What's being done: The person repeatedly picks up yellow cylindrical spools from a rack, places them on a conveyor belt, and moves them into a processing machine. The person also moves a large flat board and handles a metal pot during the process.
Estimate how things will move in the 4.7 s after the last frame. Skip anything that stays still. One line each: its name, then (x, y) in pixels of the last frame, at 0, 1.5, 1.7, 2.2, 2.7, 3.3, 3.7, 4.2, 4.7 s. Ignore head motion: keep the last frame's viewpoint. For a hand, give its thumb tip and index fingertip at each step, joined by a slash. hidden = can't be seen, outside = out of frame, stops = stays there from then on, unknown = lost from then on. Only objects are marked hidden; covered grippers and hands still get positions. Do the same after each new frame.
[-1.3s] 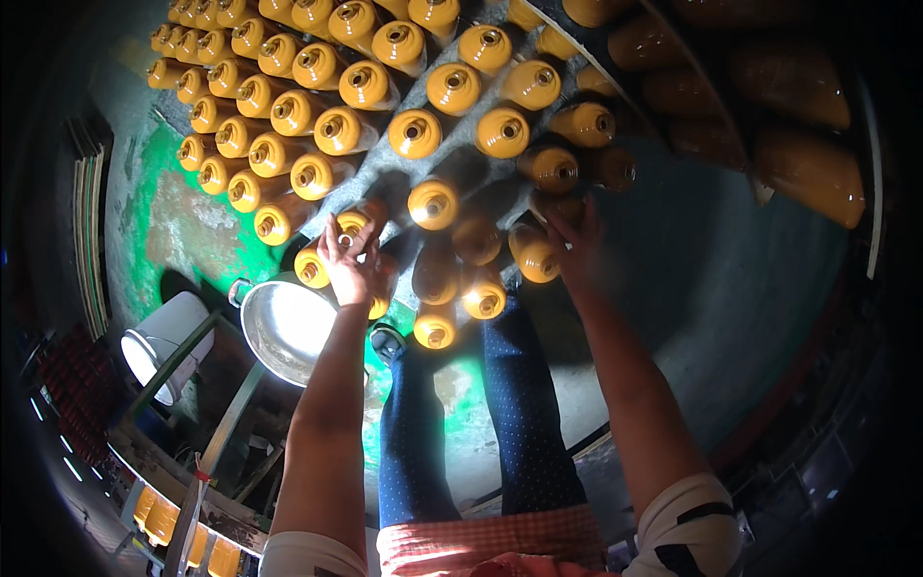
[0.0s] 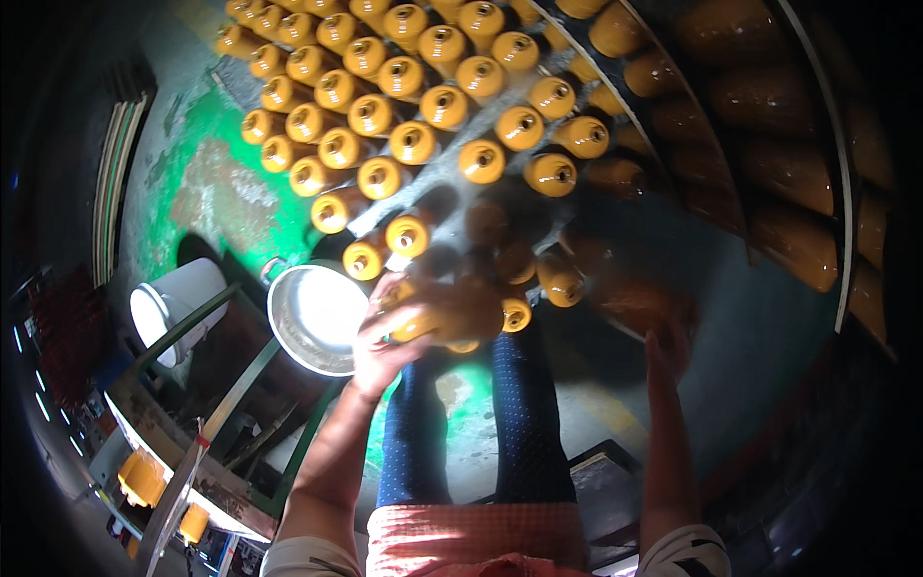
yellow bottle: (440, 310) (299, 417) (304, 416) (412, 351) (565, 220) (544, 237) (536, 234) stops
yellow bottle: (643, 309) (347, 420) (366, 414) (618, 317) (643, 232) (612, 223) hidden hidden hidden
yellow bottle: (549, 175) (549, 175) (549, 175) (549, 175) (549, 175) (549, 175) (549, 175) (552, 176) (378, 389)
yellow bottle: (614, 177) (614, 177) (614, 177) (614, 177) (614, 177) (614, 177) (614, 177) (615, 180) (494, 374)
left hand: (430, 342)/(424, 309) (287, 386)/(299, 376) (290, 386)/(303, 375) (366, 306)/(392, 287) (577, 246)/(594, 227) (558, 254)/(571, 248) (557, 225)/(578, 202) (554, 212)/(576, 197) (337, 396)/(330, 358)
right hand: (641, 332)/(659, 310) (336, 384)/(325, 377) (355, 367)/(344, 365) (669, 314)/(668, 289) (653, 240)/(668, 226) (613, 233)/(624, 213) (618, 217)/(629, 191) (616, 196)/(625, 172) (563, 345)/(551, 323)

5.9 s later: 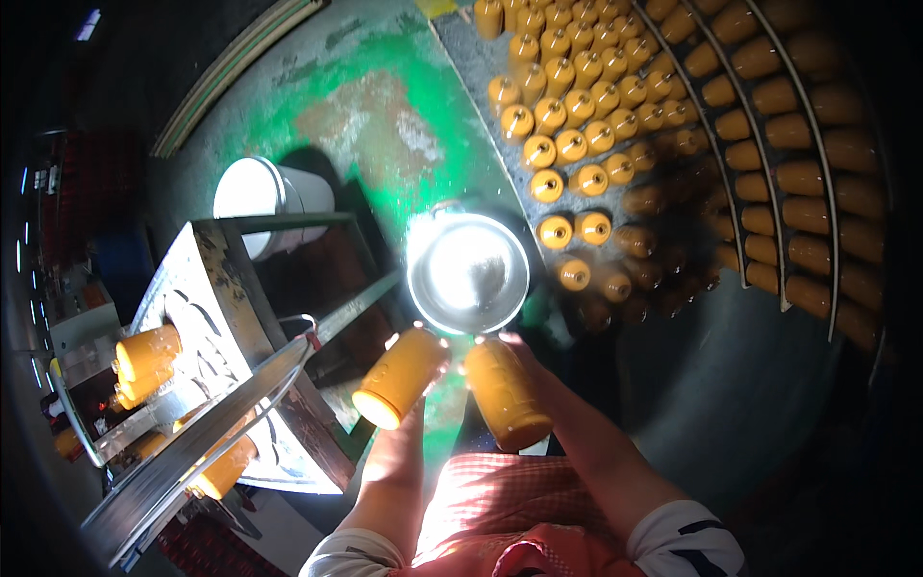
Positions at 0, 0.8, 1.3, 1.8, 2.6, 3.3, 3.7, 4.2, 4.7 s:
yellow bottle: (399, 376) (402, 499) (386, 529) (352, 519) (247, 408) (207, 415) (207, 415) hidden hidden
yellow bottle: (506, 394) (633, 420) (534, 435) (391, 457) (264, 398) (225, 401) (225, 401) hidden hidden
left hand: (395, 334)/(423, 320) (355, 505)/(370, 484) (349, 556)/(344, 540) (317, 539)/(309, 531) (238, 448)/(223, 443) (169, 424)/(160, 431) (183, 399)/(180, 400) (185, 415)/(178, 414) (200, 414)/(189, 406)
right hand: (485, 339)/(473, 345) (654, 378)/(626, 383) (525, 421)/(487, 429) (370, 455)/(355, 453) (251, 432)/(232, 424) (262, 423)/(232, 410) (207, 468)/(191, 460) (236, 462)/(212, 440) (237, 430)/(227, 418)

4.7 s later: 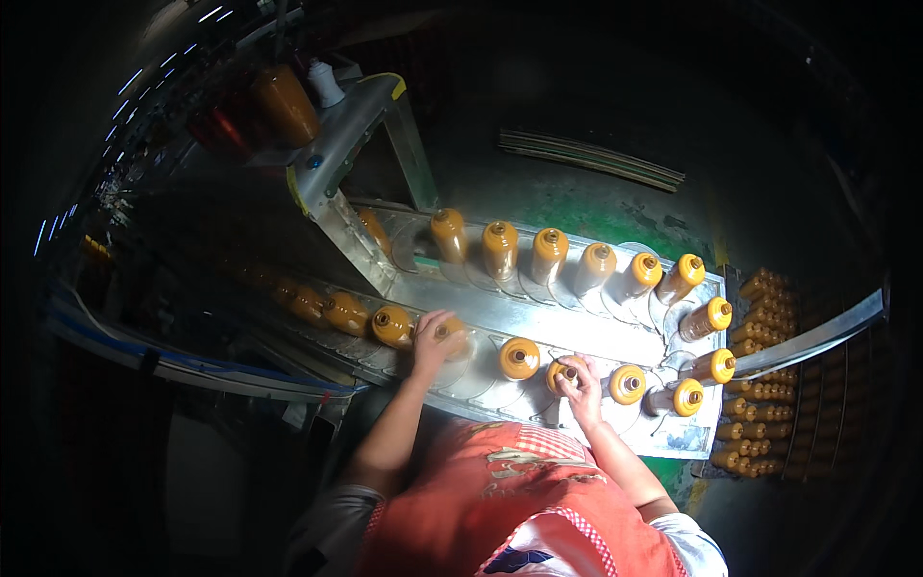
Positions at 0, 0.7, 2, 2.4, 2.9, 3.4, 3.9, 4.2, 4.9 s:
yellow bottle: hidden hidden (736, 441) (736, 441) (736, 441) (749, 444) (752, 464) (753, 478) (755, 515)
yellow bottle: hidden hidden (729, 436) (729, 436) (729, 436) (729, 436) (735, 443) (738, 451) (759, 493)
pair of yellow bottles: hidden hidden (735, 425) (735, 425) (735, 425) (735, 425) (733, 425) (735, 430) (746, 511)
left hand: (461, 335)/(454, 318) (475, 327)/(480, 311) (719, 486)/(720, 490) (721, 451)/(721, 450) (679, 467)/(677, 463) (709, 443)/(713, 439) (712, 437)/(712, 428) (709, 446)/(711, 438) (715, 518)/(713, 509)
right hand: (559, 382)/(563, 364) (576, 384)/(598, 371) (681, 519)/(683, 515) (710, 498)/(708, 495) (722, 479)/(726, 473) (733, 446)/(737, 441) (713, 459)/(714, 450) (715, 475)/(717, 468) (742, 502)/(744, 494)

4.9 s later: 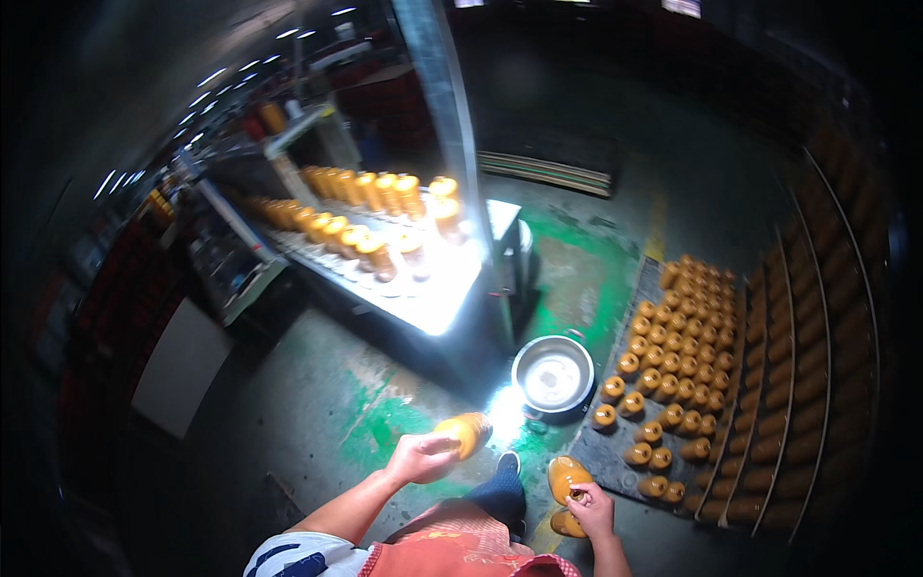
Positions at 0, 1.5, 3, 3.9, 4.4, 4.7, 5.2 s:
yellow bottle: (571, 522) (354, 199) stops
yellow bottle: (571, 482) (333, 191) (330, 202) stops
pair of yellow bottles: (459, 437) (237, 338) (257, 210) (294, 236) (268, 215) hidden hidden
left hand: (453, 454)/(454, 439) (230, 343)/(227, 338) (248, 188)/(247, 185) (301, 220)/(298, 217) (274, 319)/(263, 317) (271, 332)/(253, 325) (269, 321)/(258, 310)
right hand: (566, 500)/(571, 489) (339, 191)/(339, 187) (395, 195)/(393, 188) (380, 210)/(376, 200) (352, 233)/(349, 225) (321, 261)/(320, 254) (264, 297)/(266, 291)

